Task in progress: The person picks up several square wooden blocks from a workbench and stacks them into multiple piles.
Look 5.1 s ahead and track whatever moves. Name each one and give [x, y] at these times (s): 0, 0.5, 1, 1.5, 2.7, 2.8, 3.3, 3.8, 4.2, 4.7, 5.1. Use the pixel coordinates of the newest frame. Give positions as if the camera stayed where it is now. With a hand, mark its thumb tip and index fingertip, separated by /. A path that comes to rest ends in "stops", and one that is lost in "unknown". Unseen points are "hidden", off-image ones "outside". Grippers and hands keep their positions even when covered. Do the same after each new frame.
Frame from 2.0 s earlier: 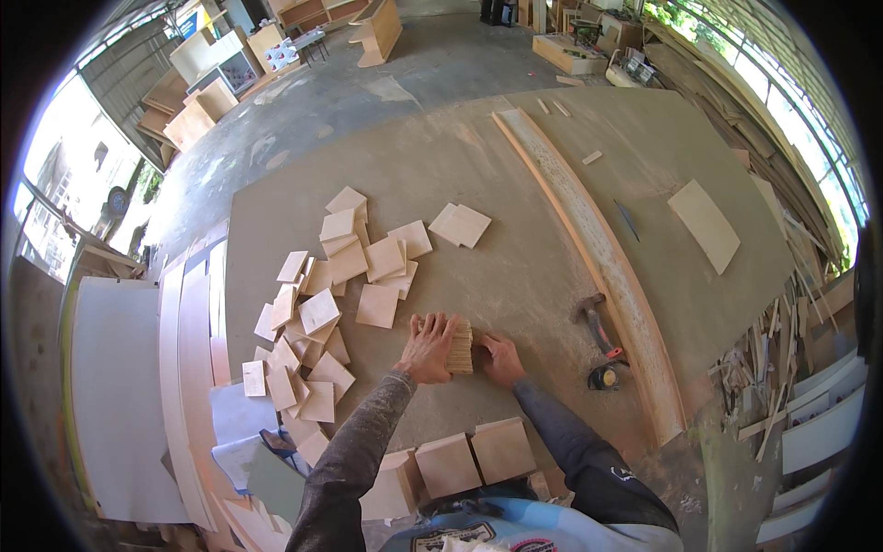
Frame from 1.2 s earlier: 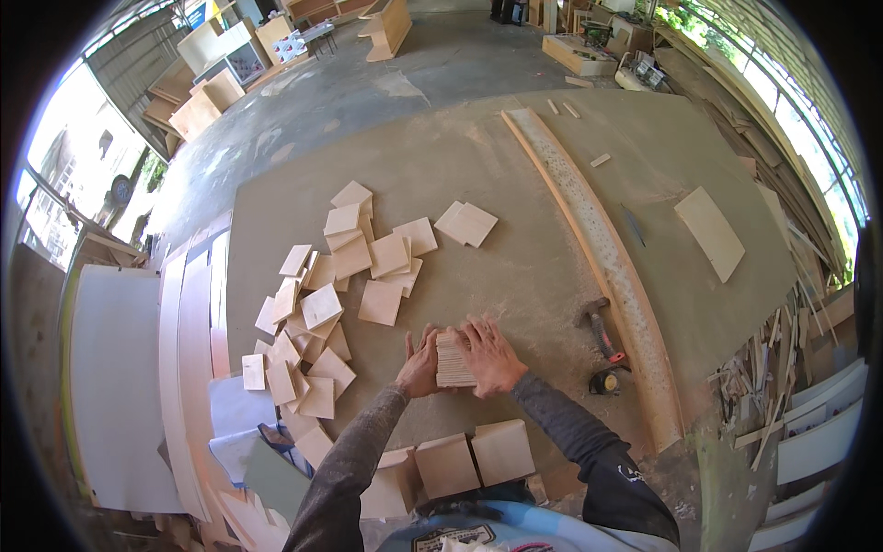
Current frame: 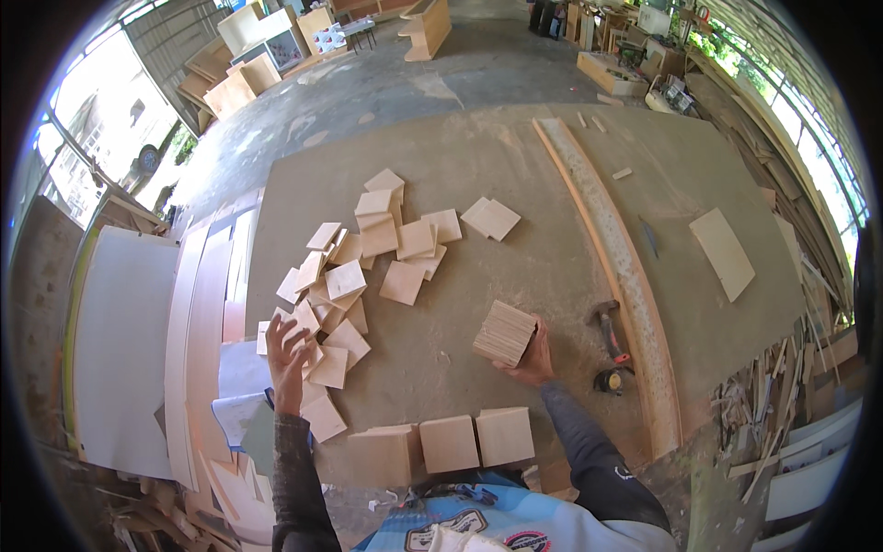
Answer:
stack of square wooden blocks: [505, 334] [518, 364] [503, 380] stops
stack of square wooden blocks: [498, 221] [498, 221] [498, 221] [490, 229] [412, 293] [403, 296] [472, 285] [441, 278] [440, 308] [415, 311] [409, 322]
left hand: [309, 345]/[280, 313] [273, 389]/[262, 375] [287, 398]/[280, 391] [329, 374]/[292, 370] [372, 352]/[342, 342] [373, 350]/[346, 337] [371, 361]/[360, 354] [389, 336]/[345, 344] [379, 336]/[348, 324] [321, 343]/[315, 339] [333, 365]/[315, 319]
right hand: [499, 362]/[533, 314] [526, 364]/[521, 353] [514, 336]/[520, 323] [491, 235]/[510, 215] [413, 291]/[426, 265] [401, 295]/[415, 268] [477, 284]/[469, 273] [443, 272]/[434, 257] [450, 306]/[438, 272] [423, 308]/[393, 275] [428, 327]/[408, 300]

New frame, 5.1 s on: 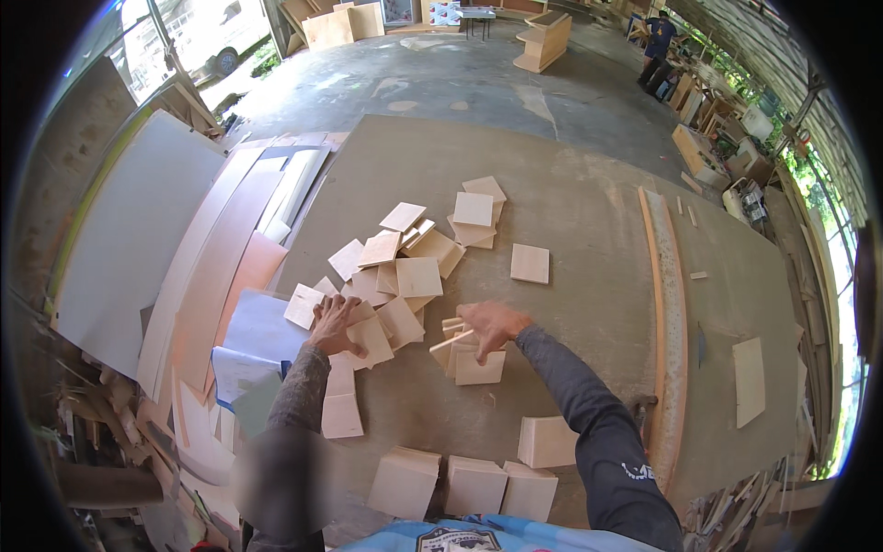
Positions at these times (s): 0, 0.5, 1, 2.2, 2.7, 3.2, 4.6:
stack of square wooden blocks: [470, 352] [426, 344] [418, 361] [486, 366] [480, 366] [487, 368] [484, 405]
small bunch of square wooden blocks: [363, 338] [372, 357] [351, 353] [416, 365] [433, 356] [434, 362] [405, 364]
left hand: [361, 358]/[358, 302] [376, 375]/[367, 346] [354, 366]/[329, 332] [410, 379]/[409, 347] [425, 370]/[430, 338] [420, 375]/[447, 339] [399, 383]/[392, 336]
right hand: [482, 360]/[470, 323] [435, 345]/[391, 303] [438, 372]/[408, 349] [442, 386]/[443, 335] [482, 387]/[465, 336] [493, 390]/[478, 344] [491, 416]/[475, 372]

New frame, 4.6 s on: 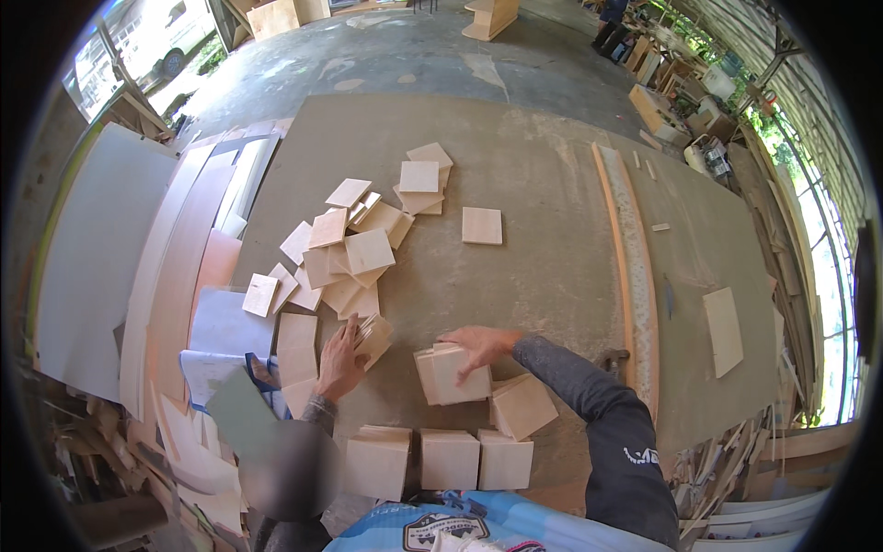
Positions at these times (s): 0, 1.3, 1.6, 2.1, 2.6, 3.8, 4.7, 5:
stack of square wooden blocks: [453, 373] [445, 306] [442, 317] [479, 305] [433, 326] [571, 440] [537, 342] [371, 348]
small bunch of square wooden blocks: [368, 339] [375, 345] [373, 338] [367, 335] [358, 314] hidden hidden hidden
left hand: [365, 360]/[352, 312] [368, 365]/[367, 334] [367, 356]/[357, 332] [364, 357]/[346, 332] [357, 341]/[343, 311] [445, 432]/[456, 380] [343, 420]/[306, 336] [362, 399]/[346, 314]
right hand: [460, 383]/[440, 341] [466, 321]/[453, 281] [461, 334]/[454, 297] [482, 332]/[490, 288] [459, 346]/[442, 295] [558, 471]/[604, 429] [518, 402]/[578, 329] [388, 397]/[401, 315]

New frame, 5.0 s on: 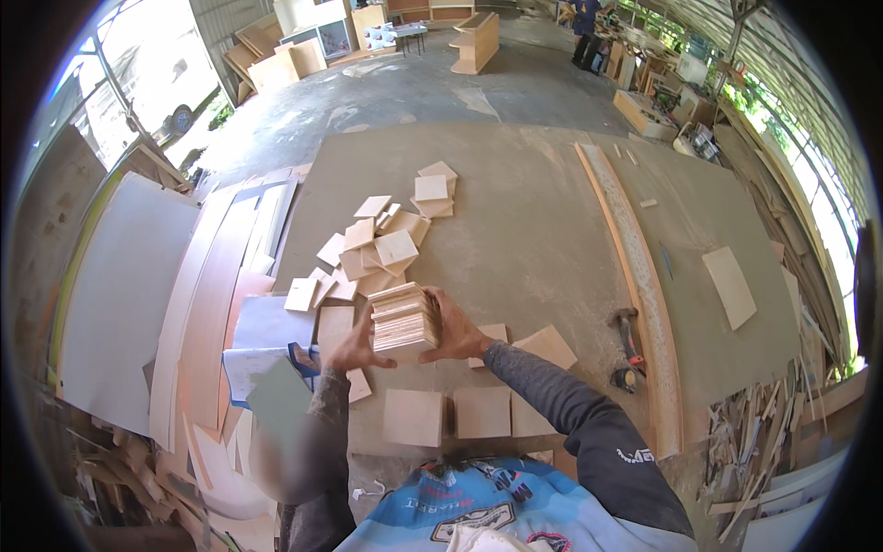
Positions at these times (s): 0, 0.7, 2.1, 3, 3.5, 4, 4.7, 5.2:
stack of square wooden blocks: [403, 322] [412, 338] [420, 352] stops
stack of square wooden blocks: [392, 257] [392, 257] [397, 260] [376, 281] [386, 260] [406, 270] [416, 271] [404, 279]
left hand: [397, 370]/[379, 297] [420, 376]/[391, 313] [334, 314]/[308, 280] [356, 306]/[355, 285] [381, 296]/[377, 264] [403, 292]/[394, 251] [407, 307]/[392, 263] [407, 308]/[377, 261]
right hand: [420, 361]/[426, 288] [436, 373]/[429, 308] [407, 252]/[428, 258] [377, 292]/[410, 262] [404, 290]/[411, 245] [421, 296]/[433, 254] [448, 272]/[445, 266] [440, 271]/[434, 269]

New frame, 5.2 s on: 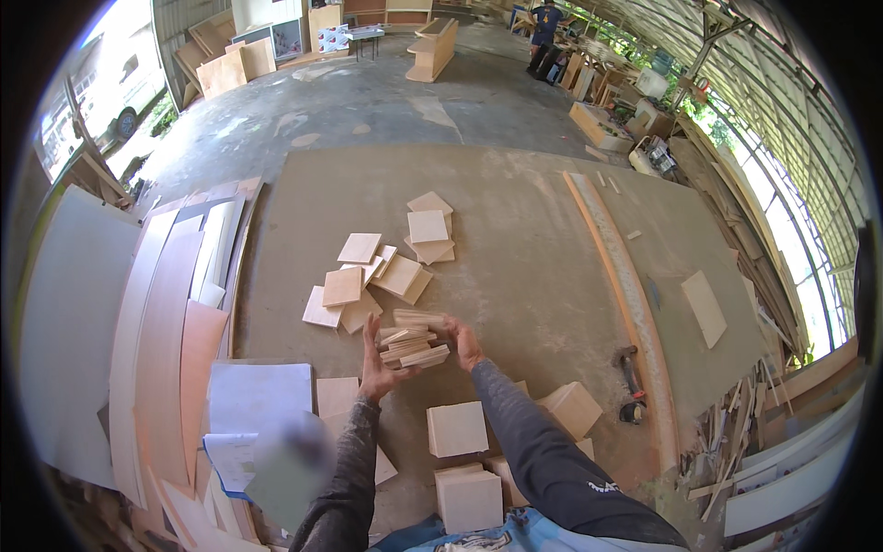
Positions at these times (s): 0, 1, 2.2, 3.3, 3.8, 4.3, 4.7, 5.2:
stack of square wooden blocks: [414, 341] [411, 342] [464, 317] [510, 387] [516, 394] [493, 410] [496, 412] [499, 419]
left hand: [419, 372]/[374, 317] [419, 371]/[369, 311] [452, 344]/[443, 310] [350, 449]/[348, 437] [381, 454]/[379, 442] [422, 452]/[410, 412] [428, 435]/[406, 404] [425, 436]/[407, 408]
right hand: [441, 321]/[432, 318] [428, 319]/[414, 319] [484, 334]/[484, 280] [508, 372]/[503, 370] [515, 384]/[510, 385] [495, 397]/[489, 394] [502, 400]/[492, 389] [507, 408]/[492, 395]

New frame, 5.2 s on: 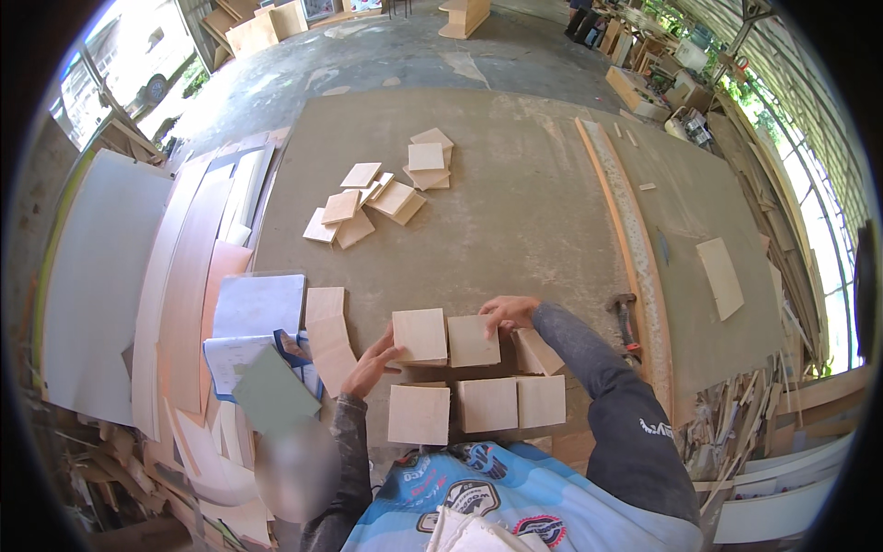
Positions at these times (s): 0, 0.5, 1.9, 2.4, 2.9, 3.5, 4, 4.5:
small bunch of square wooden blocks: [339, 215] [339, 215] [350, 224] [360, 234] [373, 222] [374, 244] [418, 266] [399, 251]
small bunch of square wooden blocks: [363, 179] [363, 179] [378, 183] [410, 200] [427, 208] [438, 204] [459, 231] [471, 226]
left hand: [400, 348]/[391, 323] [395, 348]/[396, 327] [363, 229]/[329, 238] [364, 237]/[345, 242] [374, 223]/[371, 227] [372, 243]/[377, 243] [419, 262]/[393, 246] [405, 277]/[386, 249]
right hand: [488, 334]/[478, 323] [478, 334]/[477, 332] [375, 192]/[397, 189] [405, 210]/[407, 211] [431, 219]/[433, 214] [445, 210]/[448, 212] [469, 235]/[467, 236] [484, 234]/[482, 217]

